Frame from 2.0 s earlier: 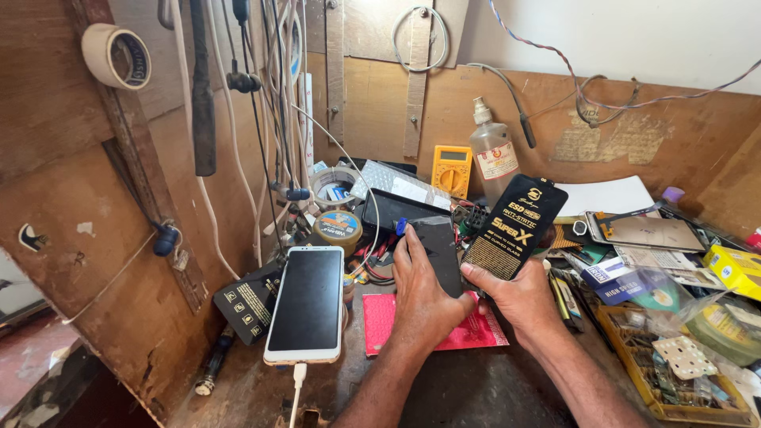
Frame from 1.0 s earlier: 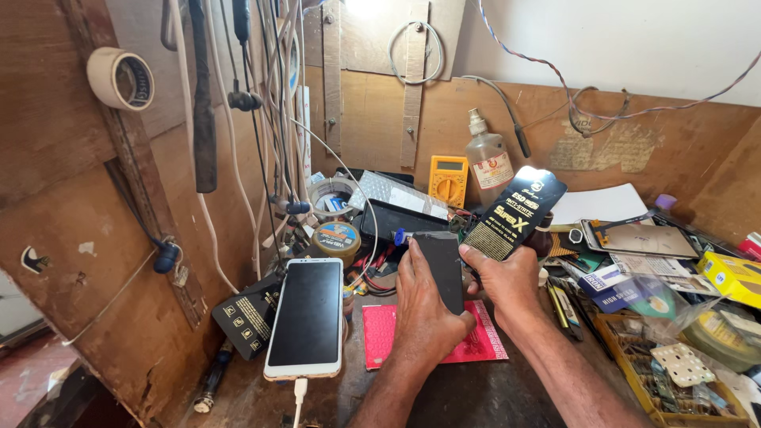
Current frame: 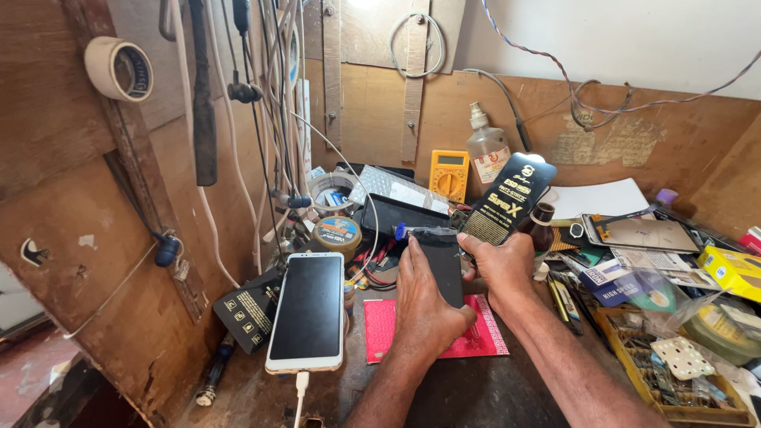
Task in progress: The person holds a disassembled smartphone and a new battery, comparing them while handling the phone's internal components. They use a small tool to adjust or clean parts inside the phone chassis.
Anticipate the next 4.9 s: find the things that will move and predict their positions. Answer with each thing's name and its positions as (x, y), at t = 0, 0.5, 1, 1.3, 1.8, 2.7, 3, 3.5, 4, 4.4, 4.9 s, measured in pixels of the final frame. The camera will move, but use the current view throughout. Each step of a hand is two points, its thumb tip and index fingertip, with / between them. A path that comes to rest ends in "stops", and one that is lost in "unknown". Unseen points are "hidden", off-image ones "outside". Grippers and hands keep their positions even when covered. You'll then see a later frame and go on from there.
black smartphone with cracked screen: (441, 266) (441, 267) (441, 268) (439, 265) (435, 250) (439, 282) (440, 285) (444, 289) stops
black and gold Super X card: (508, 203) (504, 198) (497, 195) (500, 198) (479, 241) stops
small dark brown bottle: (537, 233) (537, 233) (537, 233) (537, 233) (537, 233) (537, 233) (539, 238) (510, 224) (497, 226) stops
left hand: (466, 310)/(406, 238) (469, 313)/(408, 240) (469, 312)/(406, 241) (468, 307)/(404, 235) (472, 288)/(394, 227) (425, 266)/(415, 252) (427, 268)/(421, 252) (430, 271)/(427, 254) (428, 273)/(433, 258) stops
right hand: (461, 238)/(463, 239) (463, 235)/(468, 236) (461, 234)/(466, 237) (457, 229)/(462, 234) (453, 261)/(452, 266) (508, 255)/(553, 233) (501, 247)/(527, 235) (531, 246)/(518, 200) (517, 227)/(484, 205) (510, 231)/(486, 210) (511, 228)/(490, 210)

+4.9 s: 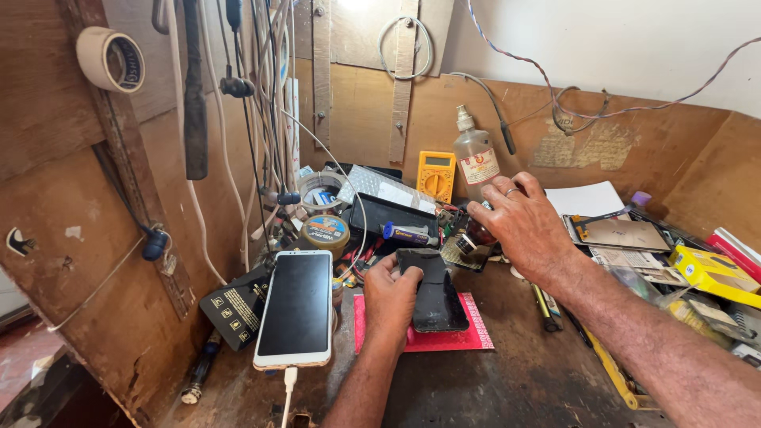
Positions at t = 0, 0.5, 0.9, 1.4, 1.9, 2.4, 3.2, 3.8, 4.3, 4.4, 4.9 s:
black and gold Super X card: (464, 245) (464, 245) (464, 245) (464, 245) (464, 245) (464, 245) (473, 210) (475, 194) (467, 192) (466, 193) (458, 192)
small dark brown bottle: (484, 225) (490, 218) (541, 205) (521, 251) (517, 241) (521, 234) stops
left hand: (417, 271)/(422, 256) (417, 271)/(418, 253) (415, 266)/(421, 256) (414, 266)/(415, 252) (413, 265)/(409, 247) (413, 265)/(411, 245) (409, 263)/(413, 242) (412, 264)/(404, 234) stops
right hand: (497, 227)/(477, 209) (516, 222)/(483, 199) (512, 217)/(547, 198) (498, 256)/(534, 242) (489, 248)/(531, 232) (495, 263)/(557, 240) (454, 238)/(453, 239) (448, 240)/(451, 239) stops

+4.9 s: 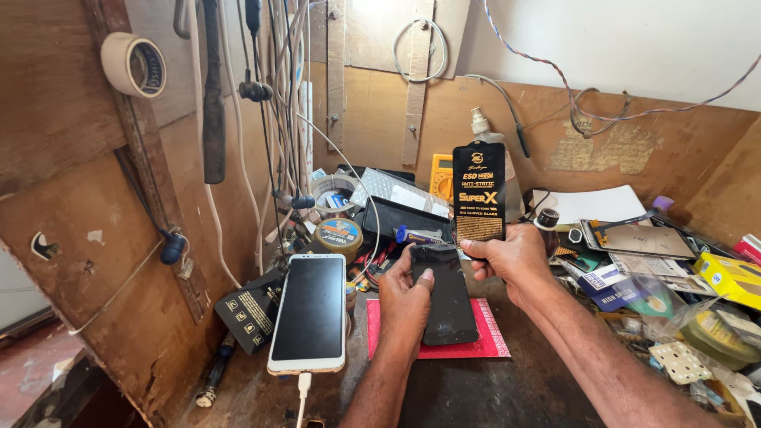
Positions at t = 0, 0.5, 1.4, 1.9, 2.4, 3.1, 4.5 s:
black and gold Super X card: (479, 197) (493, 202) (499, 222) (505, 238) (509, 248) (513, 260) (513, 259)
right hand: (463, 244)/(467, 240) (462, 247)/(465, 249) (463, 268)/(465, 271) (466, 284)/(469, 285) (470, 297)/(473, 299) (474, 310)/(475, 311) (472, 308)/(480, 305)

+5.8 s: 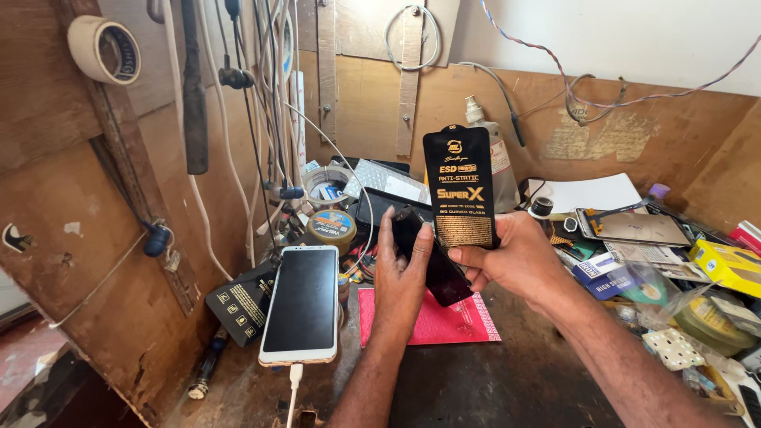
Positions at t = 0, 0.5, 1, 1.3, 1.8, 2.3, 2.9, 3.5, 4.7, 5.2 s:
black smartphone with cracked screen: (430, 258) (428, 260) (433, 263) (429, 265) (428, 267) (426, 268) stops
black and gold Super X card: (460, 190) (447, 190) (446, 189) (439, 191) (436, 191) (429, 191) (423, 193) (428, 205) (433, 212) (435, 210)
left hand: (425, 232)/(393, 211) (415, 229)/(394, 214) (416, 235)/(386, 217) (408, 236)/(396, 218) (417, 244)/(397, 223) (415, 246)/(395, 228) (413, 245)/(393, 230) (412, 244)/(391, 233) (410, 250)/(401, 228) (413, 250)/(399, 232)
right hand: (451, 253)/(454, 253) (445, 252)/(445, 249) (447, 250)/(448, 247) (442, 254)/(444, 254) (442, 251)/(443, 247) (436, 251)/(442, 249) (434, 254)/(439, 251) (440, 265)/(448, 262) (443, 277)/(451, 275) (442, 273)/(455, 275)

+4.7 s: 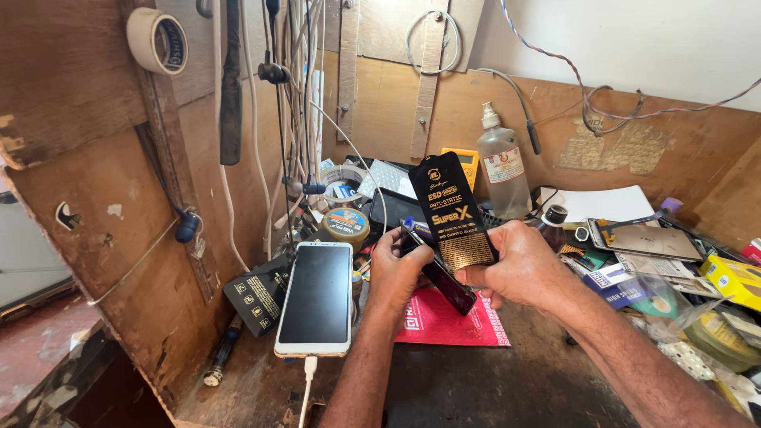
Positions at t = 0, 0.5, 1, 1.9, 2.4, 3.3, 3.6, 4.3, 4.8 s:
black and gold Super X card: (452, 213) (455, 211) (464, 215) (461, 221) (484, 218) (500, 216) (482, 218) (465, 222) (483, 231)
right hand: (459, 277)/(467, 276) (459, 274)/(471, 276) (471, 277)/(487, 278) (467, 278)/(487, 281) (476, 279)/(489, 280) (477, 281)/(487, 288) (476, 279)/(490, 283) (478, 283)/(492, 276) (474, 286)/(486, 284)

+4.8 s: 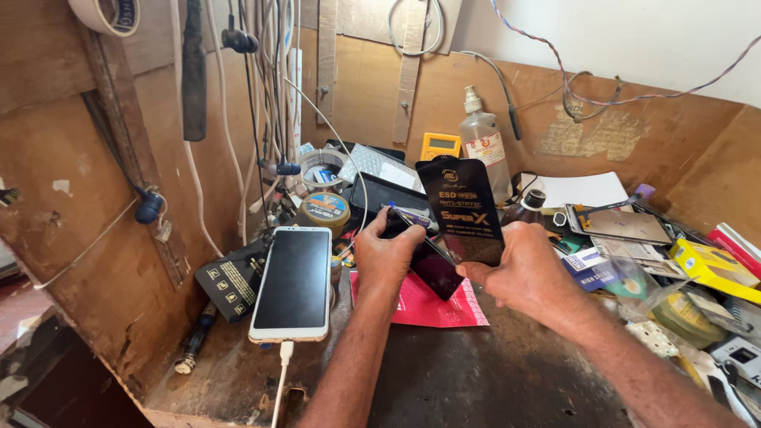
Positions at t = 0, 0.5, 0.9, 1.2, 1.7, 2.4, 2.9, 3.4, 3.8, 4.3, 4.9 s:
black smartphone with cracked screen: (424, 254) (423, 254) (423, 257) (425, 255) (423, 253) (421, 254) (423, 255) (424, 256) (423, 250) (417, 243) (401, 246)
black and gold Super X card: (463, 214) (468, 206) (470, 206) (465, 206) (452, 207) (459, 205) (449, 207) (440, 210) (471, 198) (478, 203) (444, 211)
left hand: (419, 229)/(410, 211) (417, 230)/(411, 211) (419, 229)/(405, 209) (419, 230)/(409, 211) (416, 230)/(409, 210) (417, 229)/(410, 210) (416, 229)/(411, 214) (420, 227)/(411, 217) (423, 218)/(397, 208) (420, 214)/(379, 187) (401, 215)/(369, 198)
right hand: (453, 269)/(465, 267) (455, 269)/(473, 271) (459, 269)/(474, 269) (459, 270)/(482, 274) (453, 265)/(477, 270) (456, 266)/(465, 257) (458, 266)/(465, 262) (455, 264)/(465, 264) (464, 257)/(468, 263) (453, 261)/(459, 270) (447, 285)/(445, 274)

